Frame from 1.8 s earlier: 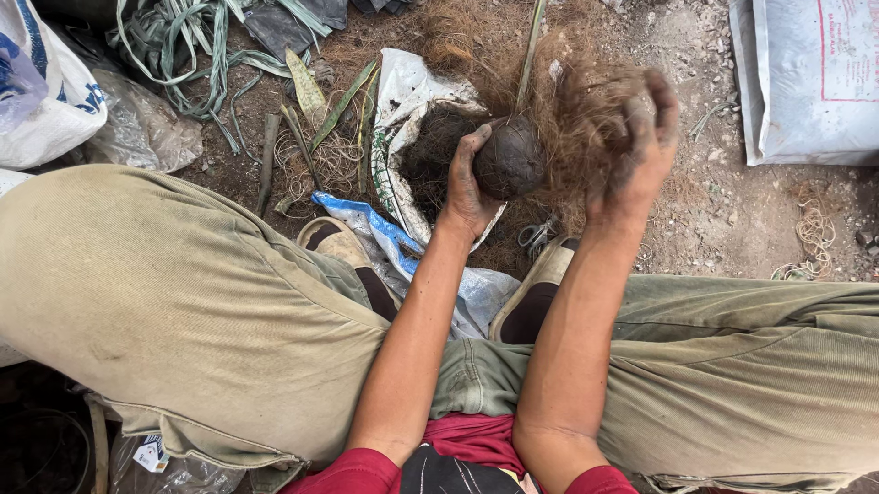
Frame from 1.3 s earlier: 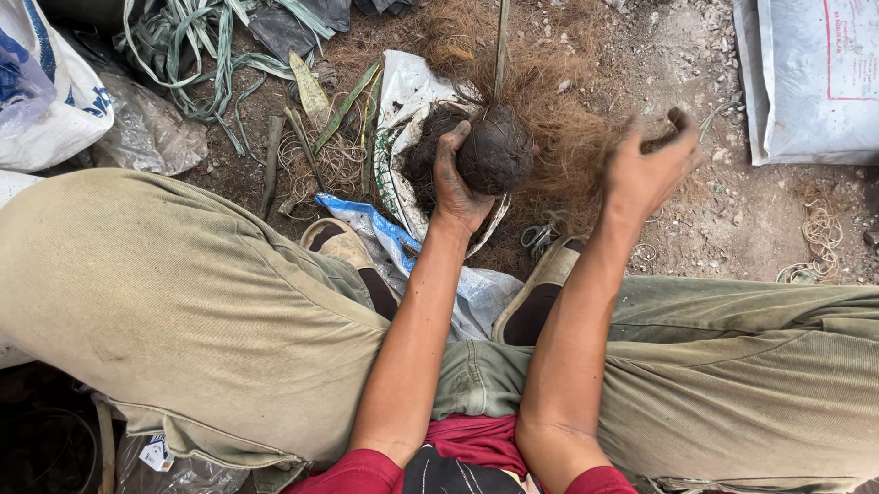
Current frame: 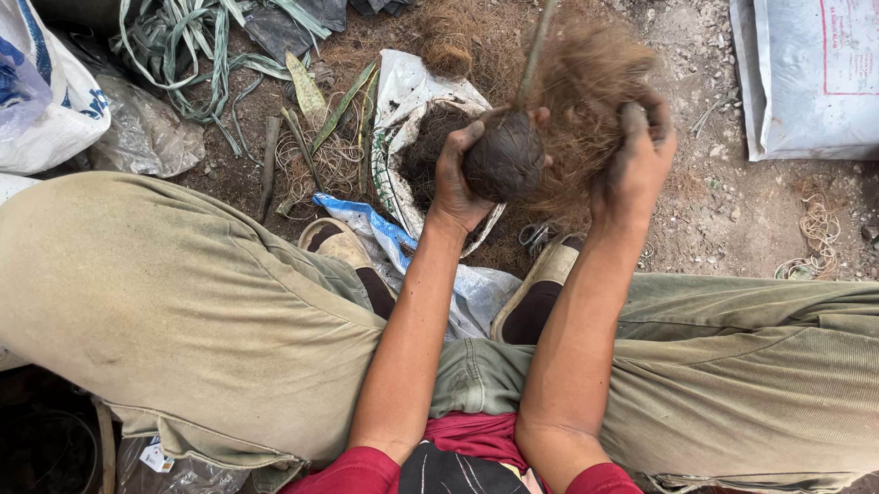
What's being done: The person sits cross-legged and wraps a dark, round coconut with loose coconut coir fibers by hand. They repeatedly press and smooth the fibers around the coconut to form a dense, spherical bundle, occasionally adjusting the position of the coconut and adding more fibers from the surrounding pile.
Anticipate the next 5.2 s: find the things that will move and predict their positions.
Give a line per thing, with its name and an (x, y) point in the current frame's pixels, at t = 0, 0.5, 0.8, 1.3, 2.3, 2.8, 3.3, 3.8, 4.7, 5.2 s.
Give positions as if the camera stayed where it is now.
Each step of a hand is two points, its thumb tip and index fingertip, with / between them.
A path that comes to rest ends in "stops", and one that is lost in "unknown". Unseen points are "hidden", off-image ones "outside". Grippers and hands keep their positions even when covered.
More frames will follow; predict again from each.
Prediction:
dark round ball with plant stem: (504, 158) (487, 144) (497, 149) (499, 150) (488, 149) (473, 130) (589, 110) (606, 104) (491, 110) (526, 120)
large clump of brown coir fibers: (591, 99) (639, 69) (607, 101) (660, 119) (510, 141) (480, 123) (569, 154) (580, 154) (500, 153) (518, 116)
left hand: (474, 126)/(521, 107) (463, 123)/(475, 106) (471, 124)/(488, 108) (474, 125)/(491, 106) (479, 138)/(489, 107) (453, 127)/(456, 87) (387, 106)/(404, 81) (506, 178)/(529, 177) (444, 123)/(449, 80) (443, 127)/(471, 60)
right hand: (630, 108)/(634, 88) (677, 115)/(690, 90) (669, 120)/(680, 102) (740, 101)/(735, 96) (592, 90)/(620, 66) (463, 118)/(489, 66) (640, 119)/(606, 79) (648, 132)/(617, 87) (543, 105)/(557, 78) (566, 109)/(521, 78)

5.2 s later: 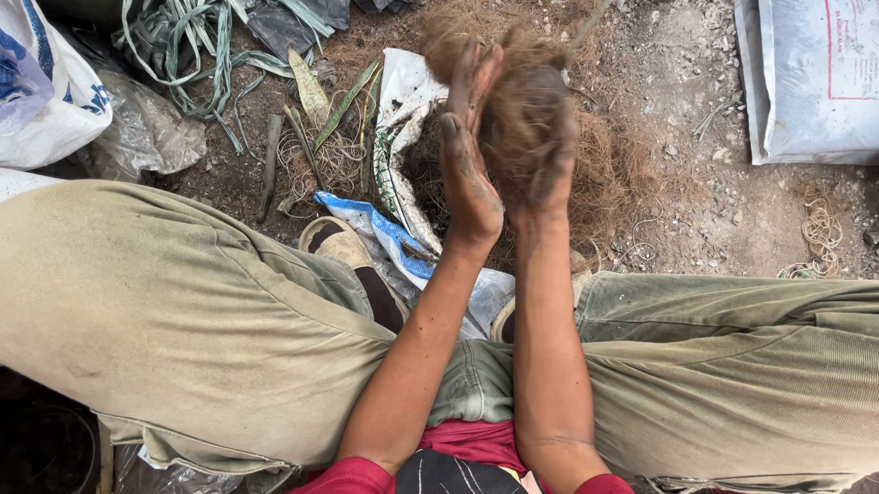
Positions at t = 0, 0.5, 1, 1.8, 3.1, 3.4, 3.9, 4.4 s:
dark round ball with plant stem: (530, 121) (569, 133) (543, 109) (539, 137) (539, 139) (547, 141) (503, 148) (484, 135)
large clump of brown coir fibers: (522, 117) (568, 115) (518, 144) (530, 144) (541, 139) (543, 148) (509, 161) (492, 170)
left hand: (447, 127)/(476, 60) (489, 109)/(453, 70) (425, 92)/(400, 65) (480, 123)/(490, 46) (536, 134)/(524, 78) (546, 137)/(506, 66) (509, 126)/(512, 109) (432, 111)/(464, 94)
right hand: (570, 110)/(525, 79) (624, 127)/(575, 89) (549, 116)/(556, 91) (566, 110)/(538, 121) (561, 113)/(545, 119) (579, 132)/(566, 111) (574, 109)/(561, 77) (608, 129)/(601, 124)

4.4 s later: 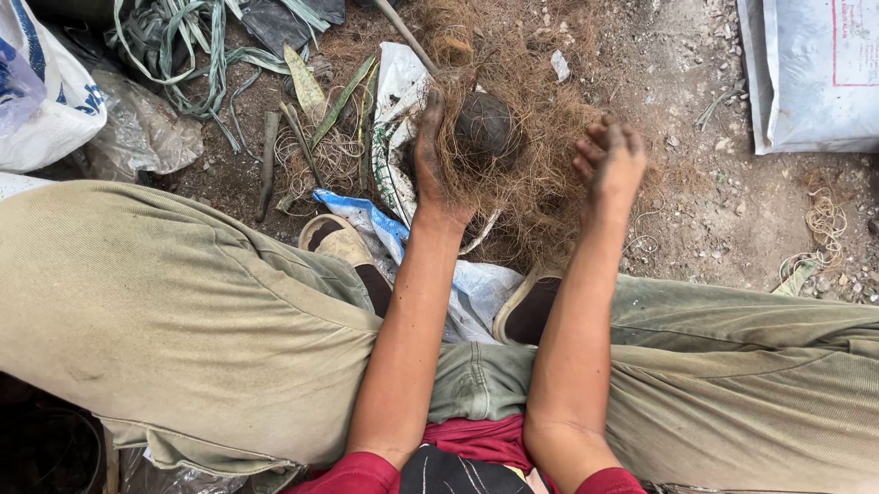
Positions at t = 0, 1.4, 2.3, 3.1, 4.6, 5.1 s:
dark round ball with plant stem: (483, 129) (510, 136) (488, 141) (444, 127) (470, 118) (484, 134)
large clump of brown coir fibers: (492, 165) (507, 170) (491, 158) (448, 130) (470, 118) (484, 134)
small tuft of brown coir fibers: (604, 151) (602, 61) (491, 126) (448, 108) hidden hidden
left hand: (429, 106)/(462, 88) (464, 106)/(492, 93) (458, 120)/(474, 92) (387, 83)/(436, 66) (426, 95)/(433, 75) (464, 106)/(458, 91)
right hand: (609, 121)/(602, 116) (614, 106)/(636, 93) (478, 154)/(491, 82) (466, 185)/(489, 130) (532, 113)/(541, 91) (523, 90)/(531, 81)

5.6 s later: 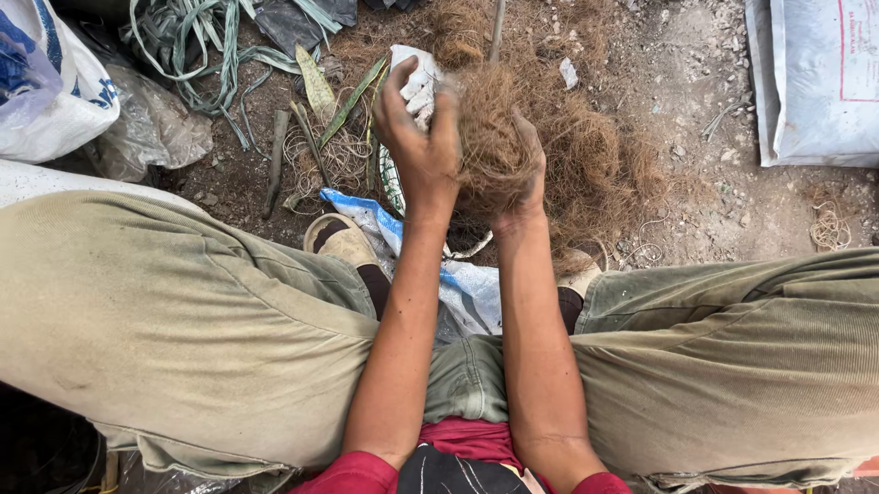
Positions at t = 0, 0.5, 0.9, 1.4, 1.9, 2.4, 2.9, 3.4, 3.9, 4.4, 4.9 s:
dark round ball with plant stem: (492, 144) (487, 132) (499, 155) (507, 140) (491, 150) (484, 140) (520, 141) (484, 152) (480, 138) (523, 145) (515, 151)
large clump of brown coir fibers: (492, 144) (487, 132) (499, 155) (507, 140) (491, 150) (488, 140) (520, 141) (484, 152) (484, 138) (526, 144) (515, 151)
left hand: (447, 90)/(412, 63) (516, 132)/(467, 77) (461, 112)/(478, 98) (534, 149)/(502, 92) (448, 98)/(447, 84) (465, 107)/(462, 94) (534, 166)/(508, 92) (442, 106)/(461, 102) (465, 110)/(464, 95) (557, 178)/(519, 105) (480, 105)/(474, 101)
right hand: (529, 121)/(495, 105) (522, 108)/(505, 93) (529, 121)/(553, 73) (547, 106)/(529, 95) (528, 107)/(514, 76) (540, 102)/(491, 91) (563, 111)/(539, 106) (523, 105)/(492, 102) (523, 106)/(499, 85) (573, 111)/(536, 105) (560, 107)/(531, 98)

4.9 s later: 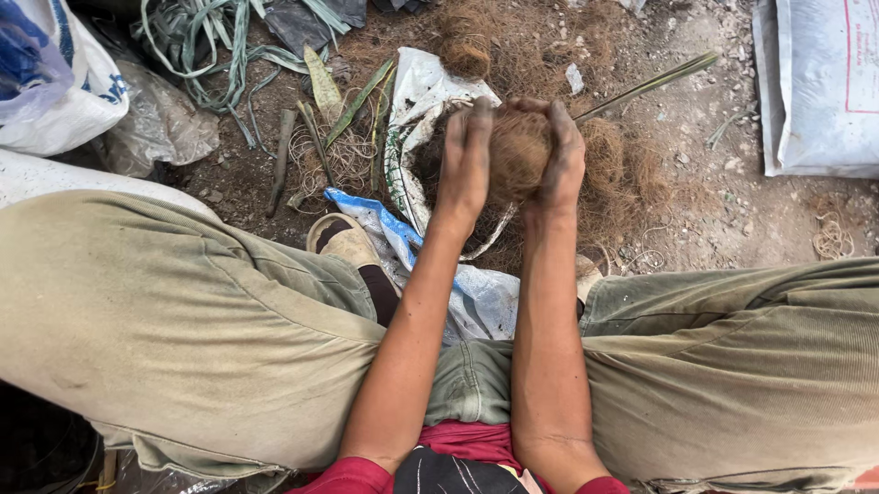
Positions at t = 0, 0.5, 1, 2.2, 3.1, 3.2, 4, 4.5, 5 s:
dark round ball with plant stem: (516, 152) (499, 154) (514, 140) (490, 155) (494, 158) (509, 148) (521, 140) (500, 143) (508, 150)
large clump of brown coir fibers: (516, 152) (499, 154) (514, 140) (490, 155) (494, 158) (511, 148) (521, 140) (503, 143) (508, 150)
left hand: (482, 107)/(476, 102) (465, 109)/(481, 106) (529, 142)/(503, 103) (451, 110)/(460, 100) (458, 104)/(455, 97) (484, 111)/(462, 86) (506, 147)/(488, 78) (506, 120)/(488, 99) (451, 115)/(442, 75)
right hand: (562, 109)/(533, 100) (547, 110)/(511, 103) (566, 113)/(537, 100) (543, 110)/(501, 108) (561, 108)/(504, 111) (575, 111)/(527, 105) (583, 123)/(544, 104) (566, 109)/(524, 100) (571, 119)/(524, 110)

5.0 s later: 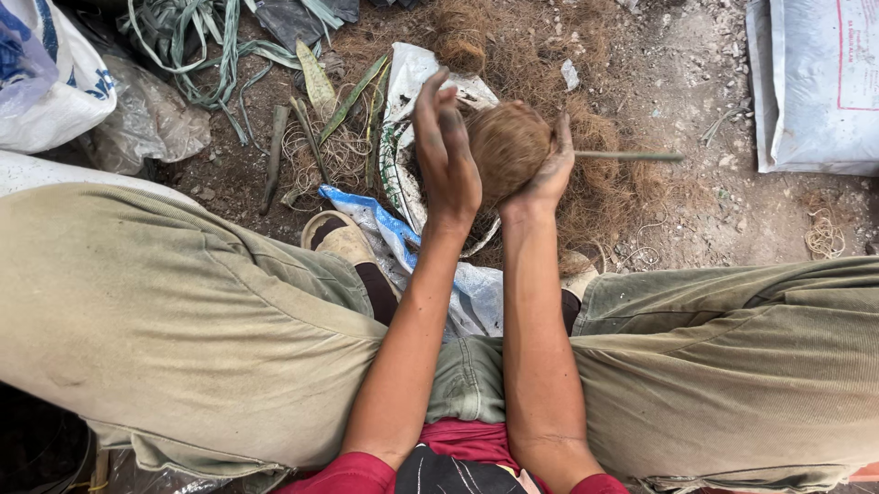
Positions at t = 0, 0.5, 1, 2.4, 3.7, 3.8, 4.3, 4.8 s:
dark round ball with plant stem: (507, 150) (488, 147) (535, 148) (517, 146) (530, 132) (515, 127) (527, 141) (505, 128)
large clump of brown coir fibers: (507, 150) (488, 147) (535, 148) (520, 146) (530, 132) (515, 127) (527, 141) (505, 128)
left hand: (451, 113)/(442, 73) (452, 102)/(458, 99) (567, 177)/(540, 110) (490, 111)/(469, 94) (559, 161)/(508, 88) (534, 141)/(488, 89) (483, 107)/(435, 79) (543, 145)/(477, 92)
right hand: (570, 119)/(524, 109) (535, 104)/(487, 94) (585, 126)/(545, 118) (561, 110)/(523, 94) (578, 118)/(555, 104) (571, 110)/(538, 97) (575, 112)/(543, 91) (560, 109)/(521, 105)

